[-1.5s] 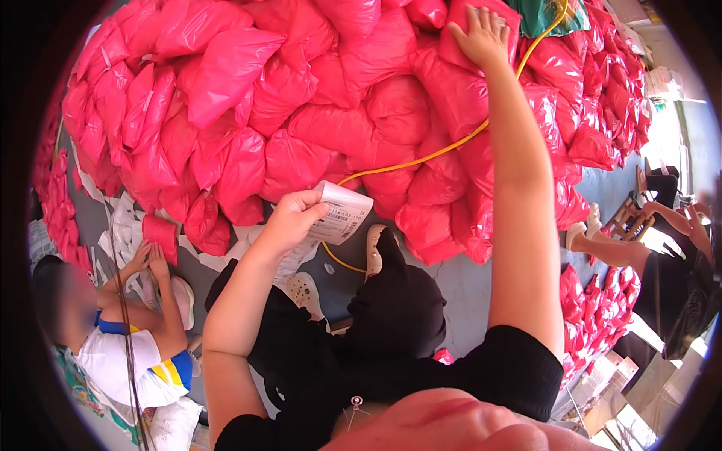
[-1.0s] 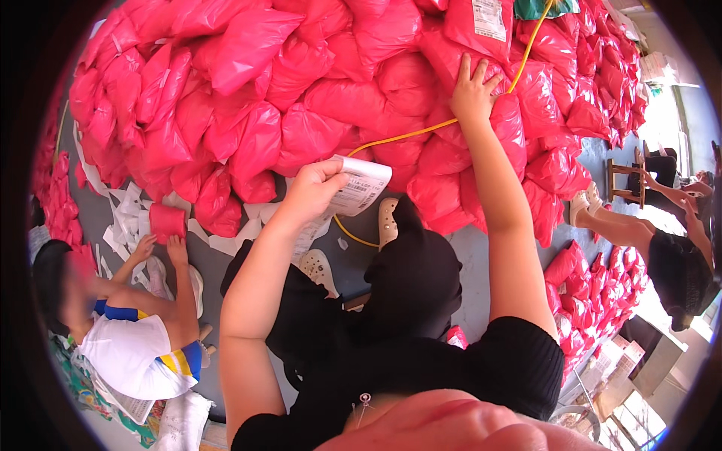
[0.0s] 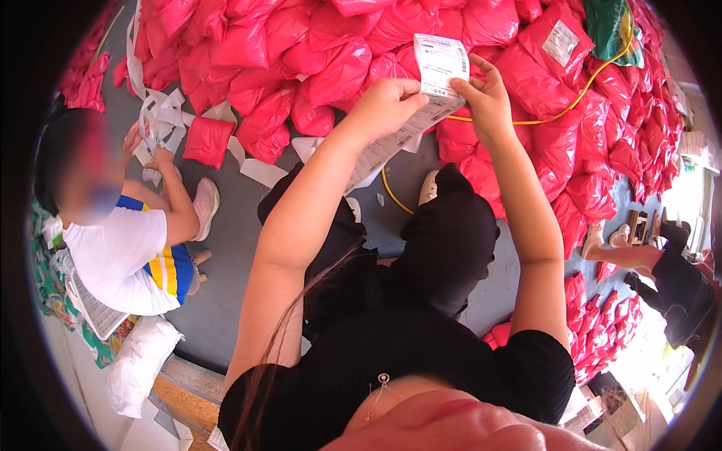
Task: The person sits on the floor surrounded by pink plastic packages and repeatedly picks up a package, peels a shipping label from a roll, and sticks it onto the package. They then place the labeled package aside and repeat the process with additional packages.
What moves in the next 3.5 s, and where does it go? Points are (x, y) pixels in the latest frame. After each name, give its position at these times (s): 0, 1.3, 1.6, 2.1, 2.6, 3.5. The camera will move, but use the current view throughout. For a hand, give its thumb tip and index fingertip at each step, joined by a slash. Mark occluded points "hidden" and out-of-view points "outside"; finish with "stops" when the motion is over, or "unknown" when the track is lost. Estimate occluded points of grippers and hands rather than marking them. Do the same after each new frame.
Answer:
strip of shipping labels: (433, 88) (419, 132) (425, 129) (427, 127) (433, 81) (456, 98)
white shipping label: (441, 62) (527, 71) (522, 77) stops
white shipping label: hidden hidden hidden hidden (435, 63) (453, 85)
left hand: (427, 100)/(433, 95) (405, 119)/(408, 121) (411, 119)/(411, 121) (410, 113)/(417, 113) (429, 74)/(434, 58) (447, 120)/(450, 121)
right hand: (455, 80)/(468, 61) (544, 91)/(542, 84) (551, 112)/(547, 105) (506, 93)/(506, 64) (436, 99)/(453, 82) (480, 129)/(481, 124)

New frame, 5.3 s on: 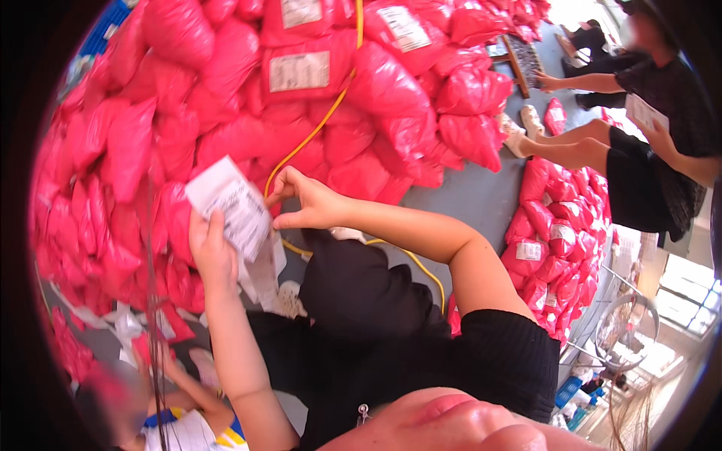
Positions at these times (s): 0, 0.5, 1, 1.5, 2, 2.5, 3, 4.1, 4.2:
strip of shipping labels: (235, 212) (242, 201) (252, 218) (247, 216) (249, 215) (232, 230) (251, 220) (266, 227) (271, 227)
pink plastic package: (393, 96) (393, 96) (382, 83) (434, 82) (397, 106) (411, 114) stops
white shipping label: hidden (240, 179) (254, 201) (239, 192) (247, 191) (241, 184) (261, 178) (411, 109) (411, 109)
left hand: (218, 208)/(213, 187) (250, 228)/(254, 214) (252, 226)/(259, 214) (241, 222)/(247, 209) (245, 215)/(251, 202) (241, 224)/(247, 214) (251, 219)/(254, 209) (253, 236)/(260, 234) (256, 235)/(263, 234)
right hand: (278, 220)/(282, 189) (263, 170)/(272, 146) (391, 72)/(400, 64) (445, 42)/(445, 33) (376, 98)/(383, 76) (246, 221)/(238, 214) (254, 184)/(256, 181) (433, 77)/(432, 68) (389, 96)/(389, 76)

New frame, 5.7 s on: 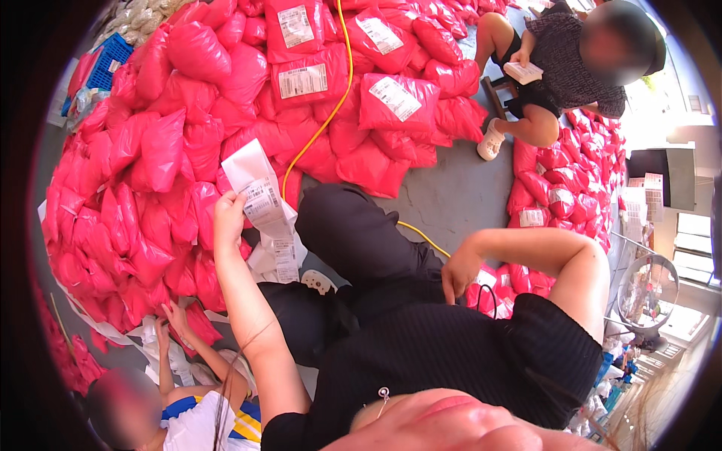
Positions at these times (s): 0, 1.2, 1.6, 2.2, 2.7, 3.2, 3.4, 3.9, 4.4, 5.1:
strip of shipping labels: (259, 201) (252, 180) (245, 184) (249, 192) (256, 175) (261, 184) (252, 195) (244, 187) (253, 186) (258, 188)
pink plastic package: (200, 52) (200, 52) (200, 52) (200, 52) (200, 52) (200, 52) (200, 52) (194, 39) (327, 59) (342, 90)
white shipping label: hidden (234, 157) (223, 161) (227, 167) (246, 159) (252, 167) (249, 181) (238, 177) (248, 177) (255, 183)
yellow cable: (329, 120) (329, 120) (329, 120) (329, 120) (329, 120) (329, 120) (329, 120) (329, 120) (347, 83) (345, 97)
left hand: (244, 192)/(249, 192) (229, 188)/(233, 180) (224, 191)/(230, 186) (228, 195)/(233, 188) (249, 181)/(254, 177) (260, 185)/(261, 176) (245, 189)/(244, 178) (238, 190)/(239, 182) (243, 190)/(244, 182) (245, 184)/(246, 175)
right hand: (451, 269)/(437, 281) (416, 236)/(409, 234) (449, 264)/(443, 266) (429, 285)/(421, 289) (290, 177)/(295, 155) (267, 158)/(272, 146) (246, 119)/(259, 98) (207, 59)/(224, 43) (336, 7)/outside (324, 61)/(339, 61)

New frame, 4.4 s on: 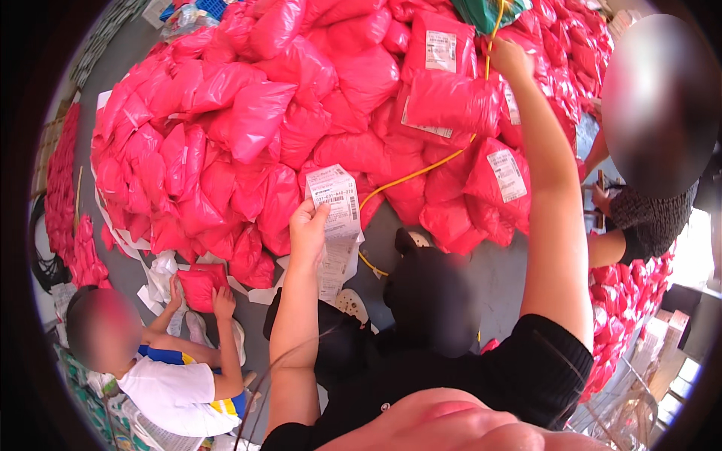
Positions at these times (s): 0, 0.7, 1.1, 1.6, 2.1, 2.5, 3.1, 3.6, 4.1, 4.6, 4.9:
strip of shipping labels: (335, 205) (340, 210) (330, 206) (337, 204) (342, 203) (395, 220) (382, 217) (338, 202) (343, 208) (348, 208) (338, 207)
pink plastic package: (451, 104) (455, 142) (424, 78) stops
white shipping label: (334, 194) (339, 203) (329, 192) (335, 188) (344, 185) (396, 195) (383, 204) (333, 183) (344, 186) (341, 187) (336, 186)
yellow cable: (468, 144) (440, 168) stops
left hand: (324, 205)/(328, 197) (329, 200)/(333, 191) (322, 192)/(325, 184) (324, 187)/(328, 177) (344, 208)/(348, 197) (397, 262)/(393, 255) (377, 216)/(381, 210) (330, 194)/(334, 188) (334, 191)/(339, 183) (361, 206)/(364, 207) (356, 208)/(358, 209)
right hand: (480, 54)/(482, 40) (450, 106)/(463, 112) (425, 50)/(444, 34) (374, 155)/(383, 137) (366, 199)/(379, 189) (406, 190)/(392, 163) (417, 200)/(408, 187) (486, 379)/(469, 379) (477, 265)/(463, 259) (362, 204)/(360, 198) (357, 207)/(359, 199)

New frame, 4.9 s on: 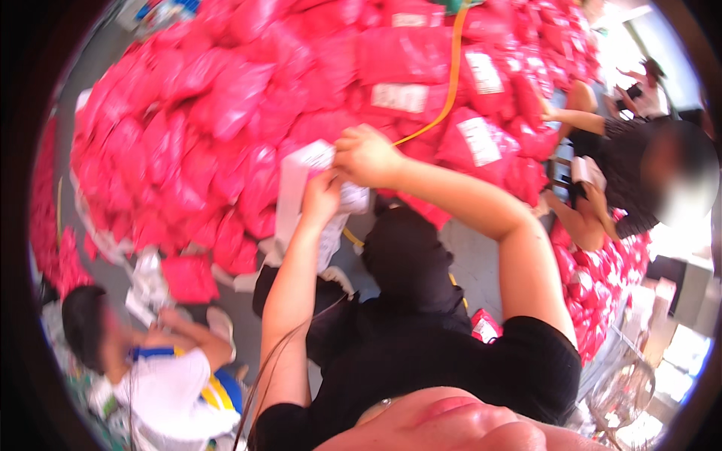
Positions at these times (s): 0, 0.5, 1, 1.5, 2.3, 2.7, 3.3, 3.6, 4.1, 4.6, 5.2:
strip of shipping labels: (322, 175) (357, 162) (354, 185) (350, 191) (347, 192) (348, 198) (344, 206) (334, 208) (328, 195) (333, 211) (326, 180)
pink plastic package: (404, 54) (404, 54) (404, 54) (404, 54) (399, 55) (391, 63) (414, 136) (387, 148) (621, 306) hidden hidden
white shipping label: (318, 154) (354, 83) (394, 18) (405, 52) (403, 51) (386, 62) (412, 139) (384, 156) (611, 317) hidden hidden
left hand: (339, 176)/(341, 177) (342, 176)/(349, 175) (348, 196)/(354, 194) (350, 190)/(356, 188) (346, 193)/(353, 191) (343, 199)/(351, 195) (341, 204)/(349, 197) (322, 203)/(325, 199) (302, 190)/(305, 184) (319, 206)/(324, 199) (318, 177)/(323, 172)
right hand: (340, 172)/(341, 165) (370, 98)/(369, 98) (415, 40)/(418, 37) (415, 80)/(419, 80) (429, 19)/(453, 17) (426, 27)/(419, 32) (418, 83)/(430, 92) (429, 101)/(423, 107) (647, 288)/(650, 297) (511, 132)/(513, 145) (588, 225)/(593, 227)

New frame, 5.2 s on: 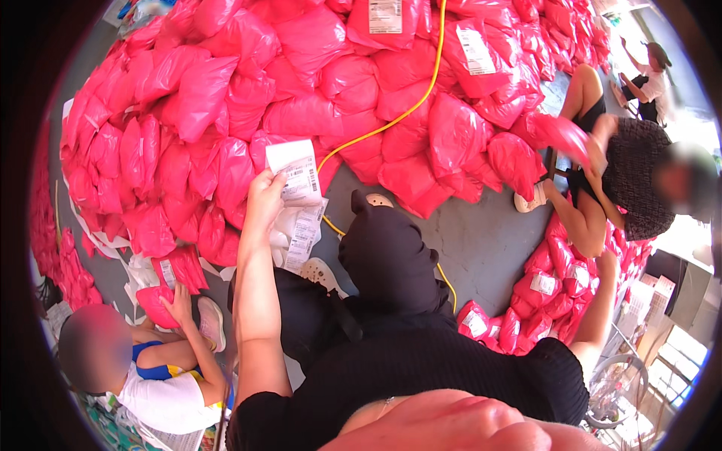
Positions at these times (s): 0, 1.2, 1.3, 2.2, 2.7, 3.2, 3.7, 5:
strip of shipping labels: (296, 175) (287, 168) (286, 170) (303, 178) (284, 165) (309, 186) (313, 179) (328, 186)
left hand: (286, 173)/(293, 166) (273, 168)/(279, 164) (272, 171)/(277, 166) (288, 172)/(293, 159) (270, 189)/(270, 169) (318, 197)/(319, 190) (328, 195)/(329, 193) (318, 188)/(321, 185)
right hand: (586, 227)/(591, 229) (528, 146)/(529, 137) (516, 131)/(516, 125) (611, 243)/(622, 236) (308, 172)/(306, 171) (329, 187)/(329, 181) (333, 188)/(331, 183) (357, 145)/(355, 148)

